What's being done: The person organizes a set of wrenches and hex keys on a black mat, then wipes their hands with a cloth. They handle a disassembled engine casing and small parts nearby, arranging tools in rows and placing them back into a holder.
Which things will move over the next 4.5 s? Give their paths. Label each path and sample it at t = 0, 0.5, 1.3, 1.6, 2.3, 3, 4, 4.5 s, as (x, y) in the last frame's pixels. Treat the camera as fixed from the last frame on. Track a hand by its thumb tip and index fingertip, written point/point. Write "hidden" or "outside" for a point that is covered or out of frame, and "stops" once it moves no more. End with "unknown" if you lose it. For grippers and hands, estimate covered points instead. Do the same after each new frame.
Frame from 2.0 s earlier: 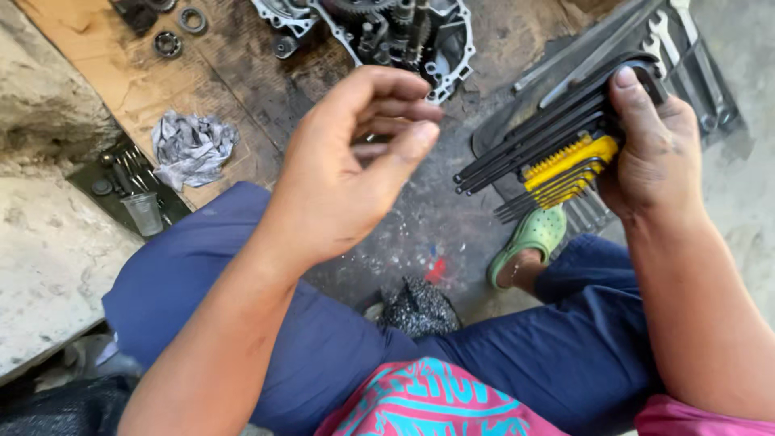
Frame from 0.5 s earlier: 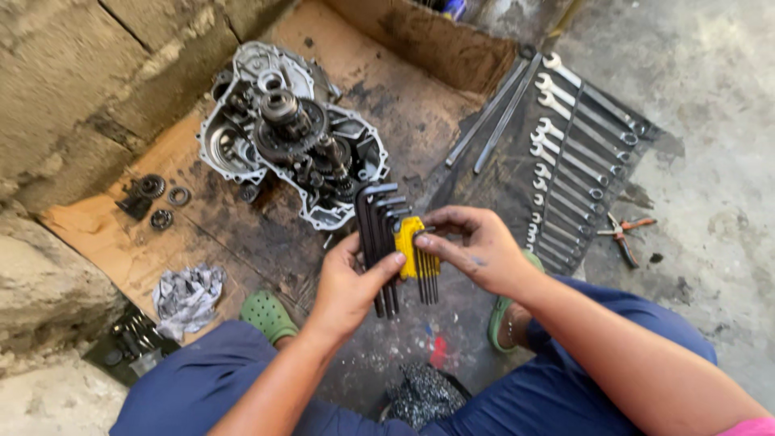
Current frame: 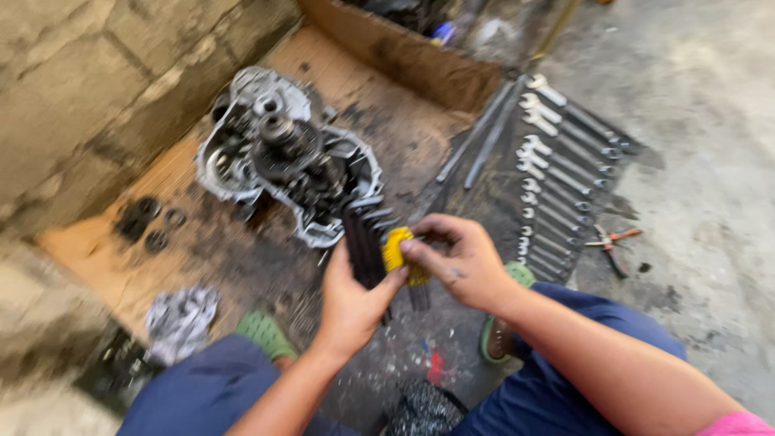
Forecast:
hex key set in yellow and grey holder: (383, 254) (393, 259) (373, 233) (368, 230) (612, 133) (513, 305) (500, 165) (500, 165)
black tool mat with wrenches: (555, 179) (555, 179) (555, 179) (555, 179) (555, 179) (555, 179) (555, 179) (573, 211)
left hand: (403, 268)/(381, 234) (412, 270)/(393, 240) (357, 234)/(371, 214) (368, 234)/(373, 213) (303, 215)/(305, 186) (247, 265)/(242, 251) (199, 271)/(204, 272) unknown
right hand: (410, 249)/(408, 241) (414, 248)/(411, 242) (408, 263)/(420, 256) (374, 283)/(384, 267) (625, 158)/(624, 140) (508, 298)/(525, 292) (510, 291)/(517, 290) (540, 283)/(547, 298)

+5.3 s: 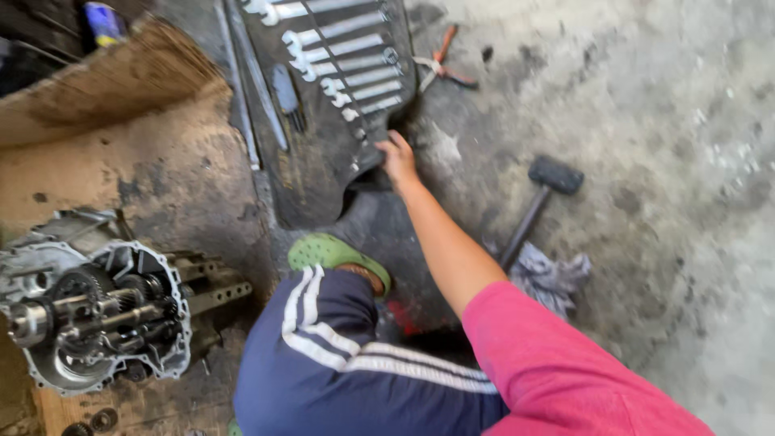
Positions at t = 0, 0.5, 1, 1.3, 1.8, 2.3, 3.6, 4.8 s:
hex key set in yellow and grey holder: (287, 97) (287, 97) (287, 97) (287, 92) (317, 145) (315, 139) (336, 170) (299, 178)
black tool mat with wrenches: (333, 79) (332, 77) (334, 79) (340, 83) (332, 77) (331, 78) (338, 95) (276, 75)
left hand: (145, 395)/(149, 392) (162, 358)/(161, 353) (286, 99)/(263, 97) (303, 101)/(279, 98) (328, 158)/(309, 154) (352, 157)/(339, 164) (332, 173)/(333, 169) (287, 181)/(292, 172)
right hand: (386, 140)/(390, 131) (417, 157)/(422, 146) (425, 137)/(432, 127) (432, 142)/(435, 134) (393, 121)/(406, 113) (413, 142)/(421, 133) (425, 150)/(425, 141) (321, 151)/(319, 144)

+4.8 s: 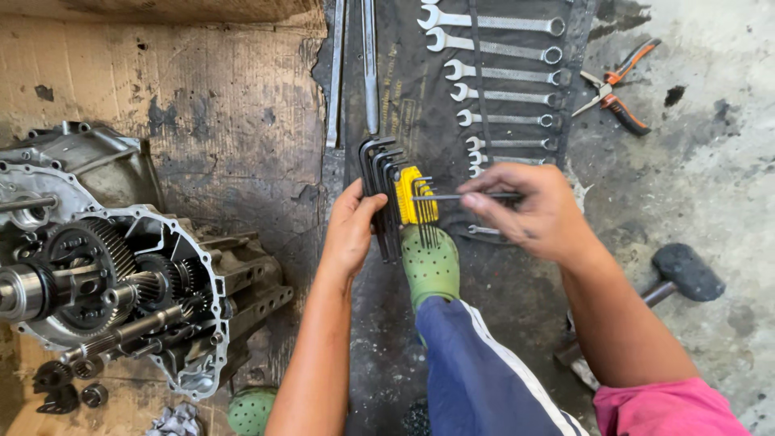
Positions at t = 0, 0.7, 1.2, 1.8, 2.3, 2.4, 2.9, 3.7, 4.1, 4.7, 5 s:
hex key set in yellow and grey holder: (397, 196) (402, 195) (405, 187) (403, 184) (407, 187) (407, 187) (412, 190) (416, 196) (417, 189) (417, 188) (405, 186)
single black hex key: (458, 196) (425, 174) (433, 188) (423, 175) (420, 183) (421, 183) hidden hidden hidden hidden hidden
left hand: (383, 196)/(391, 184) (409, 203)/(404, 177) (411, 195)/(401, 169) (415, 199)/(400, 169) (417, 196)/(403, 169) (419, 197)/(407, 169) (423, 199)/(408, 168) (432, 232)/(396, 171) (434, 214)/(409, 175) (421, 192)/(409, 171) (404, 191)/(396, 174)
right hand: (466, 200)/(464, 187) (422, 172)/(420, 134) (443, 156)/(445, 143) (431, 160)/(439, 148) (435, 176)/(443, 171) (436, 176)/(444, 171) (437, 175)/(436, 178) (426, 183)/(430, 186) (435, 170)/(434, 179) (448, 161)/(431, 173) (428, 176)/(423, 175)

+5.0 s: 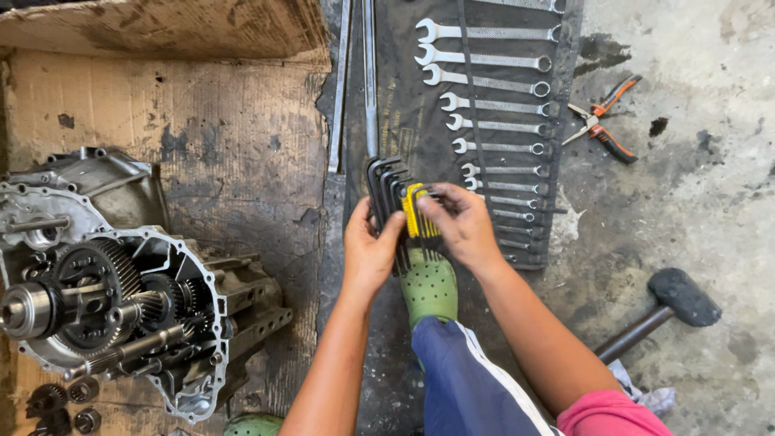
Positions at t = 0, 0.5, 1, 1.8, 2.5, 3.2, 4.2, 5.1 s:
hex key set in yellow and grey holder: (402, 210) (386, 208) (397, 112) (397, 99) stops
orange-handled pliers: (599, 120) (599, 120) (599, 120) (599, 120) (593, 135) (644, 274) (419, 238) (431, 109)
left hand: (401, 213)/(394, 197) (377, 225)/(366, 204) (370, 215)/(363, 208) (366, 258)/(367, 252) (281, 343)/(285, 328) outside/(133, 423) outside/(26, 390) (305, 433)/(303, 421)
right hand: (424, 200)/(419, 199) (398, 206)/(396, 203) (404, 108)/(410, 108) (354, 147)/(372, 129) (591, 158)/(605, 152) (672, 289)/(633, 279) (411, 223)/(409, 217) (585, 330)/(630, 326)

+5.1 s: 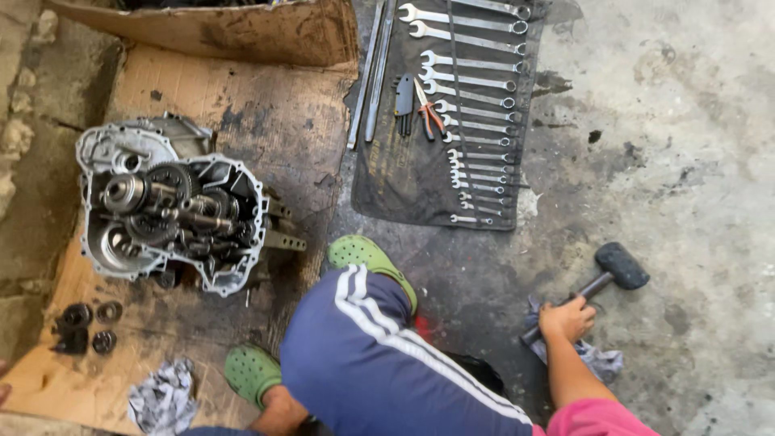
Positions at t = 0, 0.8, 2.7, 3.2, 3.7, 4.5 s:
black rubber mallet: (604, 279) (465, 216) (424, 166) stops
left hand: (297, 374)/(295, 370) (297, 372)/(294, 371) outside outside outside outside
right hand: (547, 300)/(583, 295) (471, 254)/(488, 261) (287, 242)/(233, 193) (371, 174)/(352, 143) (367, 211)/(355, 188) (412, 200)/(403, 178)

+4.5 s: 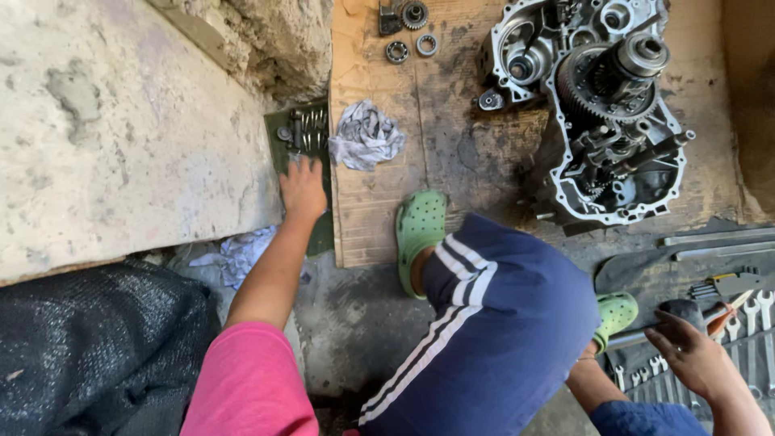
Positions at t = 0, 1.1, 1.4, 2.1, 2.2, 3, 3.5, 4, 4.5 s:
clear plastic cup: (299, 162) hidden hidden (331, 397) (331, 397) hidden hidden hidden hidden
crumpled stained white rag: (366, 136) (366, 136) (367, 132) (330, 330) (323, 326) (566, 209) (481, 222) (428, 211) (498, 204)
left hand: (317, 187)/(315, 171) (370, 181)/(350, 150) (386, 160)/(380, 122) (343, 338)/(333, 326) (340, 309)/(327, 307) (635, 240)/(622, 197) (460, 182)/(467, 188) (406, 174)/(419, 178) (489, 216)/(477, 187)
right hand: (651, 334)/(662, 314) (631, 319)/(639, 297) (678, 354)/(688, 336) (685, 334)/(698, 310) (693, 323)/(705, 299) (639, 206)/(593, 177) (452, 213)/(435, 204) (500, 211)/(439, 203) (515, 179)/(493, 174)

